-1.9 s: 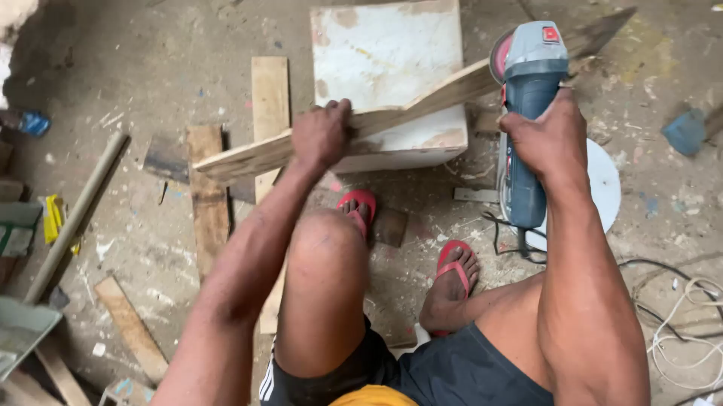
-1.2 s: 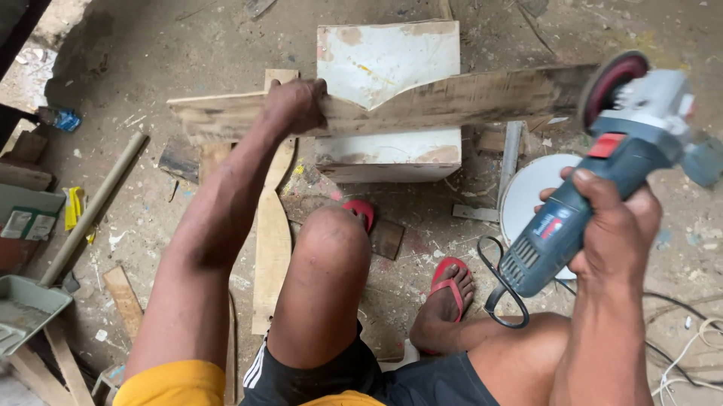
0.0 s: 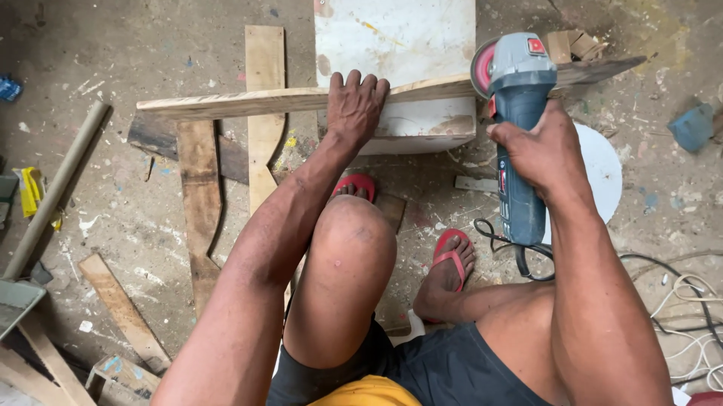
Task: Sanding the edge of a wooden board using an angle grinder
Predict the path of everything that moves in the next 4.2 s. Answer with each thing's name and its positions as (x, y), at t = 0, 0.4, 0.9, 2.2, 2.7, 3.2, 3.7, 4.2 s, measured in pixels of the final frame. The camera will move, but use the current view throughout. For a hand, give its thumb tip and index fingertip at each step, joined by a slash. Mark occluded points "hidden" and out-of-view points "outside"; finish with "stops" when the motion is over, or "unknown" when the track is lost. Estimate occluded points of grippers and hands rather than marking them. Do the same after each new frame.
blue angle grinder: (521, 127) (521, 125) (539, 120) (567, 124) (594, 125) (585, 137) (509, 124) (518, 124)
notched wooden board: (392, 92) (390, 96) (390, 93) (390, 95) (382, 90) (368, 86) (383, 94) (389, 94)
left hand: (374, 94)/(371, 93) (372, 94)/(370, 94) (372, 94)/(372, 92) (368, 92)/(365, 91) (371, 90)/(360, 88) (361, 101)/(348, 93) (361, 94)/(357, 96) (362, 95)/(362, 96)
right hand: (498, 132)/(516, 121) (501, 129)/(521, 116) (514, 127)/(541, 108) (539, 127)/(562, 107) (575, 118)/(593, 106) (565, 134)/(578, 120) (489, 131)/(513, 124) (492, 130)/(517, 113)

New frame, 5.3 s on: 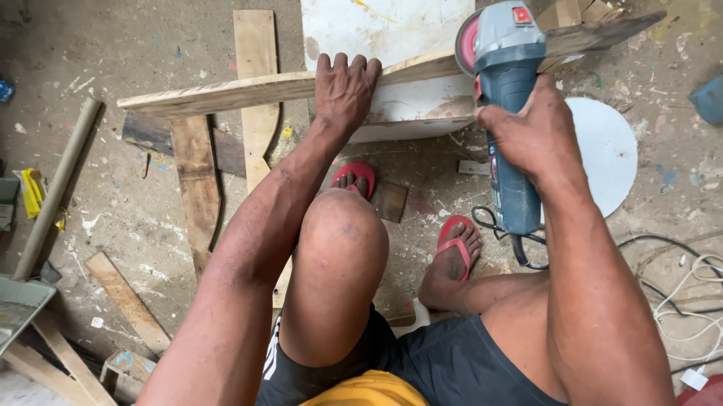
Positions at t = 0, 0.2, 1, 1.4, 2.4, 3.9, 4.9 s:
blue angle grinder: (509, 107) (565, 101) (575, 130) (509, 100) (506, 100) (598, 118) (496, 113)
notched wooden board: (386, 76) (386, 75) (367, 72) (383, 67) (383, 72) (370, 59) (374, 77)
left hand: (365, 75)/(362, 75) (364, 74)/(360, 74) (355, 81)/(348, 71) (356, 74)/(357, 72) (361, 71)/(359, 73) (357, 73)/(350, 64) (301, 91)/(285, 76)
right hand: (491, 114)/(516, 96) (537, 102)/(562, 79) (552, 131)/(571, 111) (484, 113)/(509, 101) (481, 105)/(506, 88) (575, 113)/(587, 97) (472, 125)/(500, 106)

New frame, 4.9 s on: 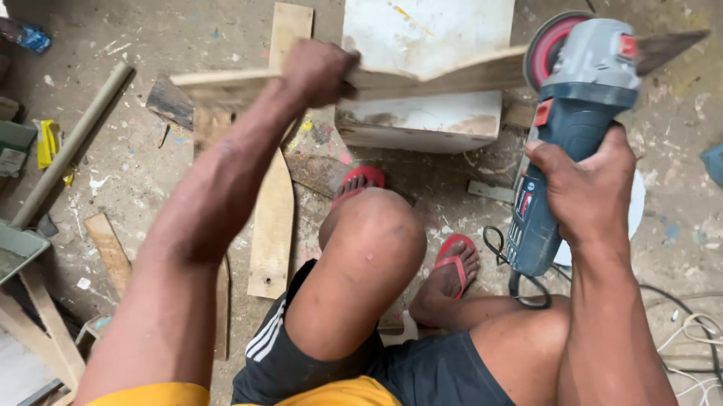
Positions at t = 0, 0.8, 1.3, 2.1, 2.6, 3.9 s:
blue angle grinder: (567, 138) (525, 101) (511, 103) (498, 102) (485, 108) (496, 102)
notched wooden board: (425, 86) (442, 76) stops
left hand: (350, 87)/(336, 69) (374, 68)/(367, 75) (378, 60)/(369, 76) (377, 60)/(374, 71) stops
right hand: (541, 146)/(570, 131) (502, 108)/(537, 93) (492, 110)/(525, 94) (475, 115)/(513, 89) (466, 121)/(502, 105) (474, 117)/(514, 90)

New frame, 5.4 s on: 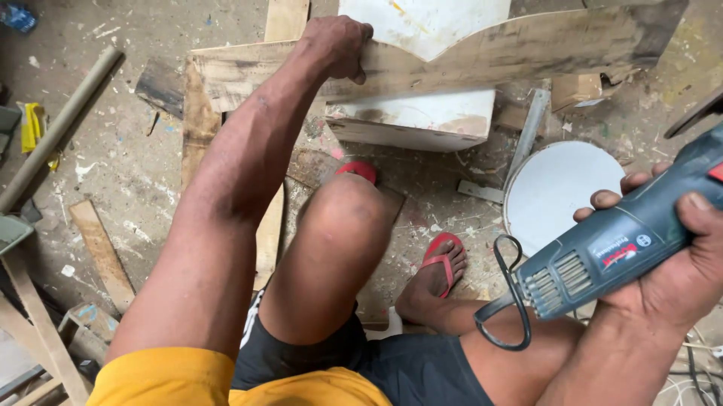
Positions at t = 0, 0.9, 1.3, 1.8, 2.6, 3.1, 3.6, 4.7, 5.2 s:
blue angle grinder: (653, 217) (460, 113) (451, 98) (452, 99) (448, 98) (455, 83) (554, 161) (610, 206) (532, 153)
notched wooden board: (432, 71) (422, 68) (412, 63) (409, 63) (404, 62) (413, 62) (417, 58) (337, 82) (304, 86)
left hand: (356, 81)/(357, 49) (355, 62)/(356, 61) (352, 56)/(354, 58) (355, 55)/(356, 55) (352, 50)/(354, 53) (354, 54)/(356, 56) (342, 68)/(344, 39) (289, 96)/(290, 55) (278, 86)/(297, 76)
right hand: (685, 206)/(663, 168) (442, 127)/(460, 109) (433, 114)/(451, 94) (433, 114)/(457, 90) (433, 115)/(454, 86) (433, 103)/(462, 70) (552, 162)/(554, 126) (608, 201)/(605, 182) (509, 146)/(537, 147)

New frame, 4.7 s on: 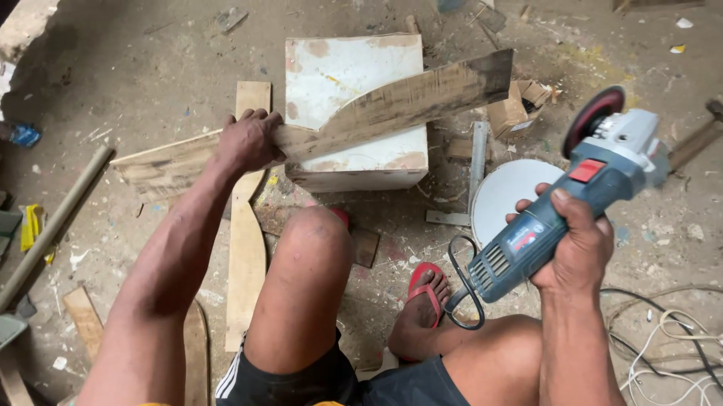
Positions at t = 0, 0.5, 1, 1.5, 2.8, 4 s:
blue angle grinder: (568, 203) (493, 168) (450, 159) (501, 155) (555, 147) (491, 150)
notched wooden board: (321, 138) (293, 145) (326, 138) stops
left hand: (280, 156)/(277, 122) (270, 149)/(286, 138) (300, 140)/(314, 136) (296, 143)/(310, 140) (303, 146)/(307, 142) (294, 142)/(310, 140)
right hand: (562, 198)/(560, 182) (471, 166)/(498, 163) (424, 166)/(452, 155) (478, 153)/(501, 150) (543, 140)/(552, 134) (463, 152)/(483, 146)

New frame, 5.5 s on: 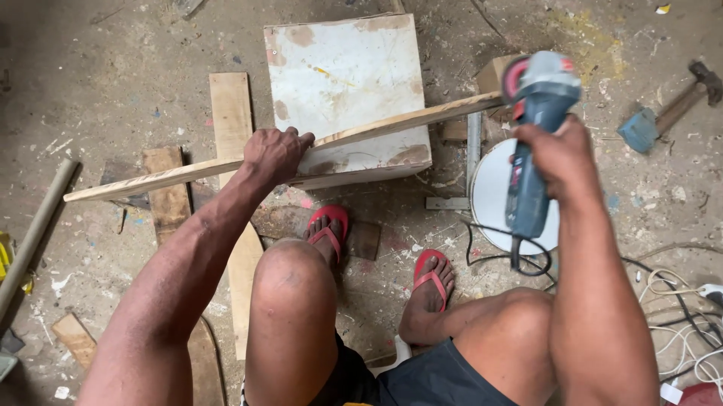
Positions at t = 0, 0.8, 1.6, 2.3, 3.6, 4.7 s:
blue angle grinder: (537, 135) (565, 169) (413, 148) (424, 150) (422, 151) (594, 116)
notched wooden board: (316, 144) (323, 128) (366, 130) (365, 137) (334, 146) (334, 160)
left hand: (287, 147)/(301, 143) (253, 165)/(237, 129) (308, 165)/(297, 119) (302, 168)/(294, 126) (260, 172)/(260, 133) (261, 174)/(252, 161)
right hand: (511, 133)/(529, 126) (547, 170)/(564, 153) (399, 173)/(420, 131) (412, 169)/(432, 133) (403, 166)/(425, 142) (581, 105)/(592, 101)

